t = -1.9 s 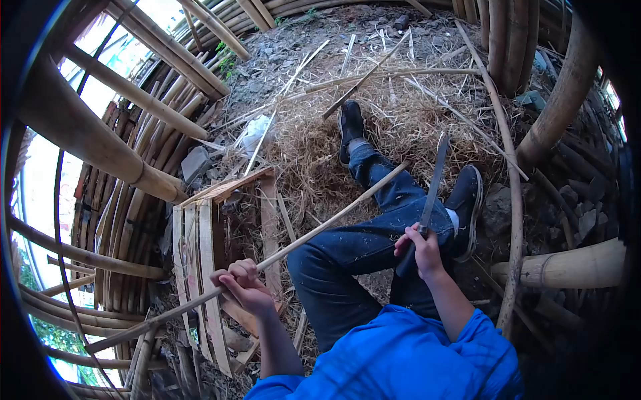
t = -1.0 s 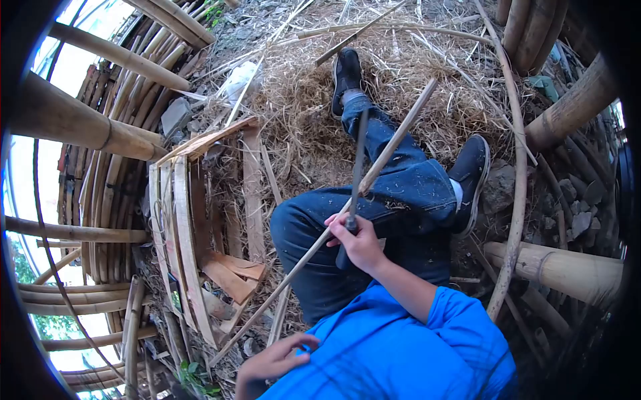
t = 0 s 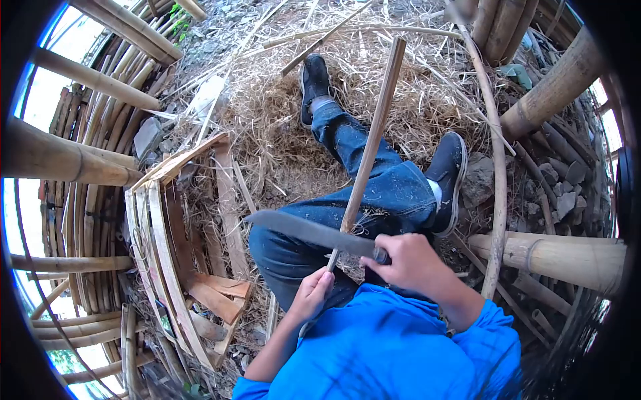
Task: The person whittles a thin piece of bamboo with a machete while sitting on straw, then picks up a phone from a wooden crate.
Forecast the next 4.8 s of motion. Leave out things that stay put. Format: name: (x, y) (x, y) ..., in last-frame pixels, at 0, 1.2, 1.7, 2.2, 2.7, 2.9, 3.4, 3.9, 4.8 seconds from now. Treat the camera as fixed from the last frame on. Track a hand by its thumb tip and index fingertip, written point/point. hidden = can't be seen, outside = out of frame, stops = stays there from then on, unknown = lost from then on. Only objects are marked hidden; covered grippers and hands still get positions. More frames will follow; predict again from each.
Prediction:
machete with dark handle: (320, 235) (355, 185) (374, 169) (376, 159) (384, 159) (384, 160) (373, 185) (384, 166) (379, 174)
left hand: (329, 270)/(332, 283) (324, 282)/(321, 284) (327, 270)/(325, 275) (330, 261)/(326, 268) (330, 263)/(325, 270) (330, 262)/(327, 268) (330, 260)/(328, 264) (332, 260)/(328, 263) (333, 257)/(328, 258)
right hand: (367, 260)/(380, 252) (399, 210)/(415, 210) (396, 195)/(410, 197) (395, 179)/(409, 189) (397, 175)/(409, 190) (393, 178)/(403, 194) (386, 196)/(401, 209) (390, 175)/(400, 191) (386, 184)/(399, 199)

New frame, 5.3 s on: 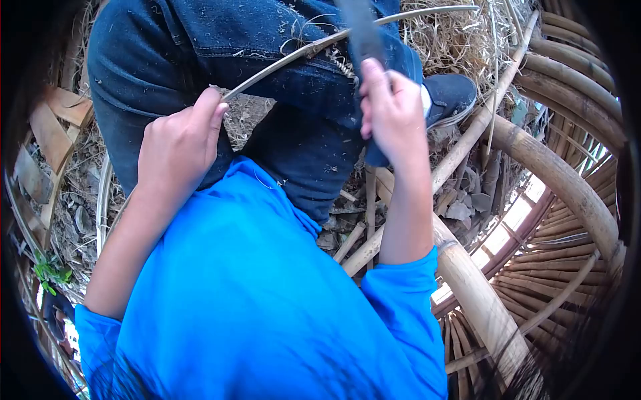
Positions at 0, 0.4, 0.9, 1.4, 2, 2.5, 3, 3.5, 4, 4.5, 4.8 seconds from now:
thin bamboo strip: (309, 49) (307, 50) (307, 49) (329, 41) (350, 35) (357, 36) (357, 36) (359, 36) (350, 37) stops
machete with dark handle: (368, 42) (370, 40) (394, 37) (415, 39) (441, 36) (450, 40) (440, 37) (429, 37) (412, 37) (426, 40) (441, 37)
left hand: (221, 101)/(213, 102) (226, 104)/(215, 103) (224, 105)/(216, 104) (267, 69)/(249, 72) (267, 65)/(249, 72) (270, 62)/(250, 71) (270, 64)/(251, 73) (273, 63)/(254, 70) (272, 64)/(253, 70) stops
right hand: (369, 56)/(366, 90) (366, 62)/(363, 96) (387, 49)/(375, 81) (411, 57)/(390, 83) (437, 45)/(427, 73) (451, 54)/(436, 78) (434, 51)/(425, 79) (426, 49)/(419, 76) (411, 48)/(404, 79) (421, 53)/(413, 85) (436, 53)/(428, 81)

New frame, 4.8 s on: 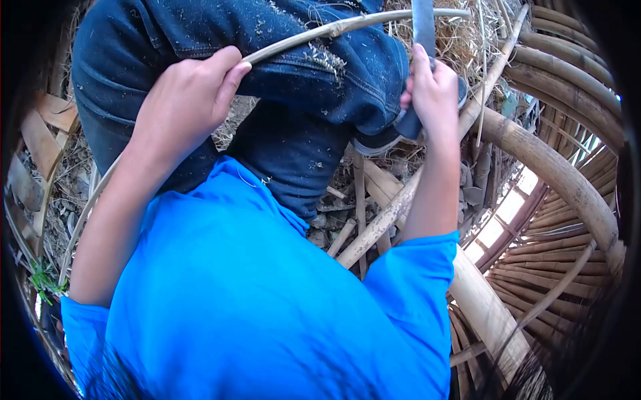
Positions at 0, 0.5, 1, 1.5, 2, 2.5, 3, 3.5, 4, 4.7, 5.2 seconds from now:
thin bamboo strip: (327, 30) (336, 27) (334, 23) (336, 25) (333, 27) (337, 25) (342, 24) (339, 27) (189, 56) (140, 59) (138, 62)
machete with dark handle: (424, 27) (418, 21) (412, 5) (427, 12) (416, 12) (426, 4) (414, 10) (359, 2) outside outside outside
left hand: (244, 63)/(226, 69) (249, 61)/(229, 69) (245, 59)/(224, 71) (250, 63)/(229, 75) (248, 62)/(228, 71) (252, 60)/(233, 70) (250, 58)/(231, 68) (252, 62)/(231, 71) (129, 157)/(127, 167) (114, 160)/(114, 169) (114, 161)/(114, 170)
right hand: (419, 43)/(411, 73) (410, 37)/(402, 68) (410, 30)/(401, 61) (425, 35)/(417, 65) (420, 42)/(414, 74) (423, 27)/(418, 58) (422, 40)/(414, 71) (371, 40)/(376, 70) (280, 74)/(267, 105) (158, 10)/(190, 33) (151, 26)/(190, 32)

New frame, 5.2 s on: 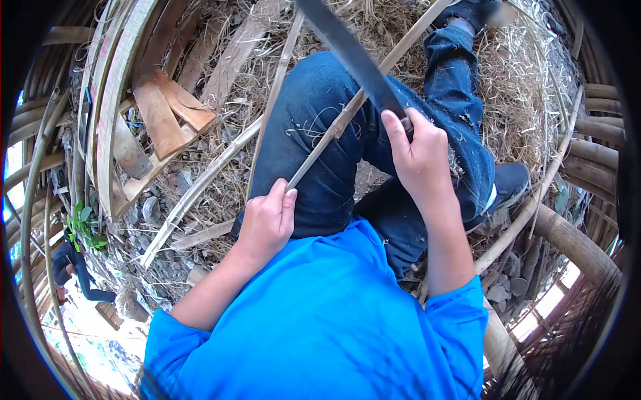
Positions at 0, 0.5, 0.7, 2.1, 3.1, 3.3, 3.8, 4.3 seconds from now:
thin bamboo strip: (340, 124) (353, 137) (352, 132) (339, 113) (317, 116) (316, 115) (318, 107) (320, 106)
machete with dark handle: (361, 66) (430, 79) (435, 66) (372, 79) (413, 63) (412, 61) (437, 56) (429, 55)
left hand: (294, 188)/(287, 194) (302, 196)/(294, 204) (303, 191)/(294, 201) (297, 173)/(289, 190) (282, 166)/(267, 201) (284, 168)/(271, 190) (284, 152)/(268, 181) (281, 153)/(262, 180)
right hand: (382, 115)/(398, 130) (440, 127)/(443, 114) (452, 106)/(454, 93) (397, 115)/(404, 105) (428, 101)/(430, 96) (431, 98)/(432, 95) (442, 73)/(448, 64) (436, 80)/(441, 76)

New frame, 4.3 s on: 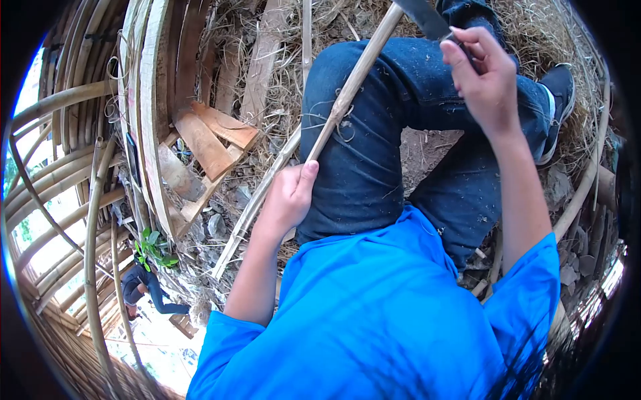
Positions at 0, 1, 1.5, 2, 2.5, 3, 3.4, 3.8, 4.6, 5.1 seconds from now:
machete with dark handle: (426, 18) (421, 21) (345, 60) (384, 55) (379, 61) (378, 59) (348, 74) (331, 76) (382, 45) (410, 36)
left hand: (313, 158)/(302, 186) (317, 157)/(312, 163) stops
right hand: (444, 43)/(448, 37) (438, 38)/(438, 26) (396, 99)/(406, 80) (403, 85)/(415, 75) (395, 87)/(409, 74) (393, 89)/(405, 78) (391, 102)/(400, 91) (373, 119)/(381, 106) (405, 81)/(415, 65) (418, 61)/(434, 46)

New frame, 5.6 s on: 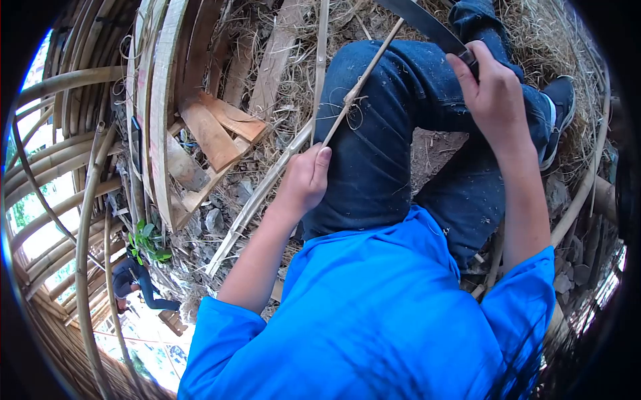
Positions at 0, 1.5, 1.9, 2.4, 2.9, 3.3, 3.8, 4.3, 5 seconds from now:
thin bamboo strip: (352, 95) (347, 99) (351, 94) (352, 94) (349, 95) (349, 95) (355, 97) (355, 102) (362, 107)
machete with dark handle: (429, 26) (416, 40) (430, 36) (425, 39) (389, 56) (350, 79) (333, 111) (425, 45) (358, 87)
right hand: (450, 53)/(469, 58) (436, 70)/(452, 80) (433, 62)/(447, 77) (431, 65)/(442, 78) (412, 93)/(429, 103) (386, 120)/(401, 130) (375, 148)/(390, 154) (435, 111)/(444, 97) (426, 101)/(437, 93)

